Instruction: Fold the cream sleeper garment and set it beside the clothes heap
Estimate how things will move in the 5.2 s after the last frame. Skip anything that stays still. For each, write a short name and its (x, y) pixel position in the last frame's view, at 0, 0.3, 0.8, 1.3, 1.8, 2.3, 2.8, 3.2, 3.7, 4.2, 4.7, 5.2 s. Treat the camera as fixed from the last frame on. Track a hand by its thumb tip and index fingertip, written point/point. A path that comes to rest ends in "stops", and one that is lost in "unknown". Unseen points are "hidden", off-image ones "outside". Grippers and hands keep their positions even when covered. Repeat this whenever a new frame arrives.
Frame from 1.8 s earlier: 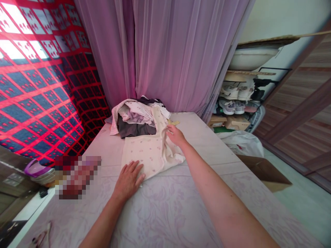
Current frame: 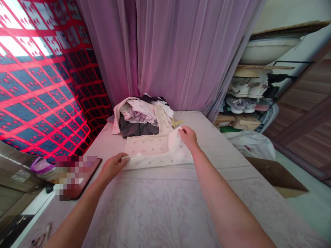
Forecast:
cream patterned sleeper garment: (158, 148) (157, 148) (157, 150) (162, 159) (161, 158) (161, 158) (160, 159) (160, 159) (161, 160) (159, 158) stops
left hand: (128, 159)/(128, 159) (129, 157)/(126, 152) (128, 162)/(125, 163) (125, 171)/(126, 162) (131, 166)/(129, 163) (131, 166)/(129, 164) (129, 165)/(126, 159) (129, 167)/(125, 161) (128, 168)/(124, 163) (127, 168)/(126, 163) (160, 191)/(161, 175) (151, 188)/(149, 172)
right hand: (180, 131)/(177, 131) (186, 144)/(188, 141) (186, 155)/(189, 158) (197, 168)/(198, 165) (193, 170)/(192, 167) (190, 172)/(191, 165) (191, 168)/(191, 165) (193, 166)/(193, 160) (194, 167)/(194, 162) (174, 183)/(170, 171) (173, 187)/(169, 173) (181, 186)/(179, 172)

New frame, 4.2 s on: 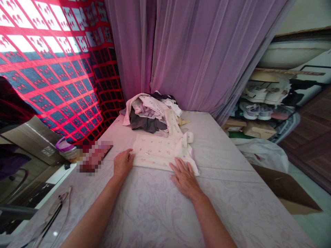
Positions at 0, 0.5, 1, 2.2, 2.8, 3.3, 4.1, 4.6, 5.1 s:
cream patterned sleeper garment: (162, 150) (161, 151) (161, 151) (162, 151) (159, 150) (162, 150) (167, 149) (168, 147) (168, 146)
left hand: (133, 154)/(132, 151) (160, 178)/(162, 165) (152, 175)/(152, 161) (144, 165)/(143, 156) (144, 164)/(143, 156) (144, 164)/(143, 156) (170, 154)/(167, 151) (176, 155)/(171, 157) (174, 152)/(170, 153)
right hand: (173, 173)/(170, 163) (172, 177)/(170, 164) (179, 178)/(179, 166) (183, 138)/(184, 136) (181, 155)/(177, 153) (196, 166)/(191, 164) (196, 168)/(190, 166) (197, 169)/(190, 167) (199, 169)/(193, 168)

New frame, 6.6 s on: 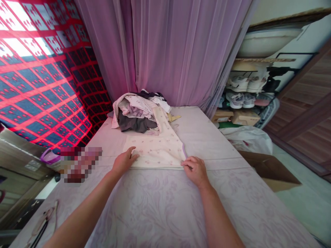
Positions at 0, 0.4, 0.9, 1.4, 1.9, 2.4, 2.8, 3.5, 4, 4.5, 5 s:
left hand: (137, 155)/(134, 148) (137, 155)/(134, 148) (137, 157)/(135, 150) (151, 169)/(152, 159) (151, 171)/(151, 159) (152, 171)/(151, 156) (151, 170)/(148, 155) (146, 164)/(147, 155) (142, 164)/(144, 155) (143, 169)/(145, 158) (141, 169)/(143, 159)
right hand: (187, 165)/(181, 166) (185, 167)/(180, 168) (185, 167)/(180, 168) (184, 167)/(179, 169) (163, 149)/(163, 148) (161, 149)/(165, 152) (163, 148)/(165, 150) (176, 158)/(176, 151) (172, 158)/(173, 149) (164, 169)/(162, 158) (152, 178)/(151, 164)

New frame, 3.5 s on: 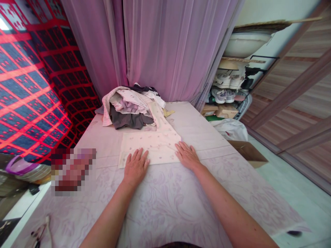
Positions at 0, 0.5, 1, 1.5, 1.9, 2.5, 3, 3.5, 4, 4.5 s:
left hand: (148, 160)/(147, 152) (144, 161)/(145, 152) (146, 165)/(146, 155) (144, 166)/(144, 155) (142, 164)/(143, 154) (162, 170)/(159, 158) (144, 172)/(140, 158) (142, 170)/(137, 158) stops
right hand: (176, 152)/(175, 144) (174, 152)/(173, 143) (167, 163)/(163, 153) (157, 174)/(153, 160) (180, 168)/(179, 155) (180, 168)/(179, 156) (186, 162)/(184, 153) (191, 159)/(187, 157) stops

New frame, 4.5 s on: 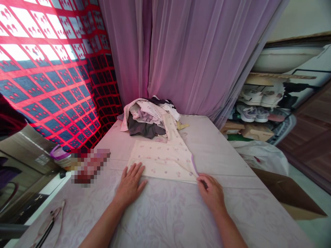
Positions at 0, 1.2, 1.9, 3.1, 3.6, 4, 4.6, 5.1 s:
right hand: (200, 181)/(197, 180) (201, 183)/(198, 180) (200, 182)/(198, 180) (191, 159)/(187, 157) (191, 149)/(189, 148) (187, 153)/(187, 152) (188, 155)/(187, 154) (185, 141)/(185, 141)

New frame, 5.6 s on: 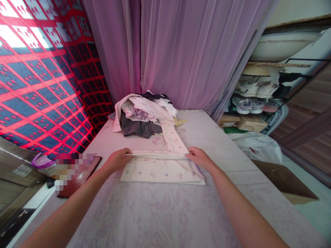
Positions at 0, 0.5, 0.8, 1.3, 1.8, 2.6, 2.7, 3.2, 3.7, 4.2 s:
left hand: (130, 156)/(130, 157) (133, 160)/(133, 160) (135, 160)/(136, 158) (134, 162)/(136, 162) (135, 160)/(137, 161) (127, 154)/(128, 154) (126, 153)/(126, 153) (130, 150)/(127, 154) (129, 151)/(126, 156) (140, 156)/(141, 149)
right hand: (186, 155)/(186, 156) (186, 153)/(186, 155) (187, 151)/(186, 151) (181, 154)/(179, 155) (174, 142)/(173, 141) (195, 155)/(194, 157) (194, 155)/(194, 159) (191, 148)/(190, 151) (190, 147)/(190, 150) (177, 155)/(174, 150)

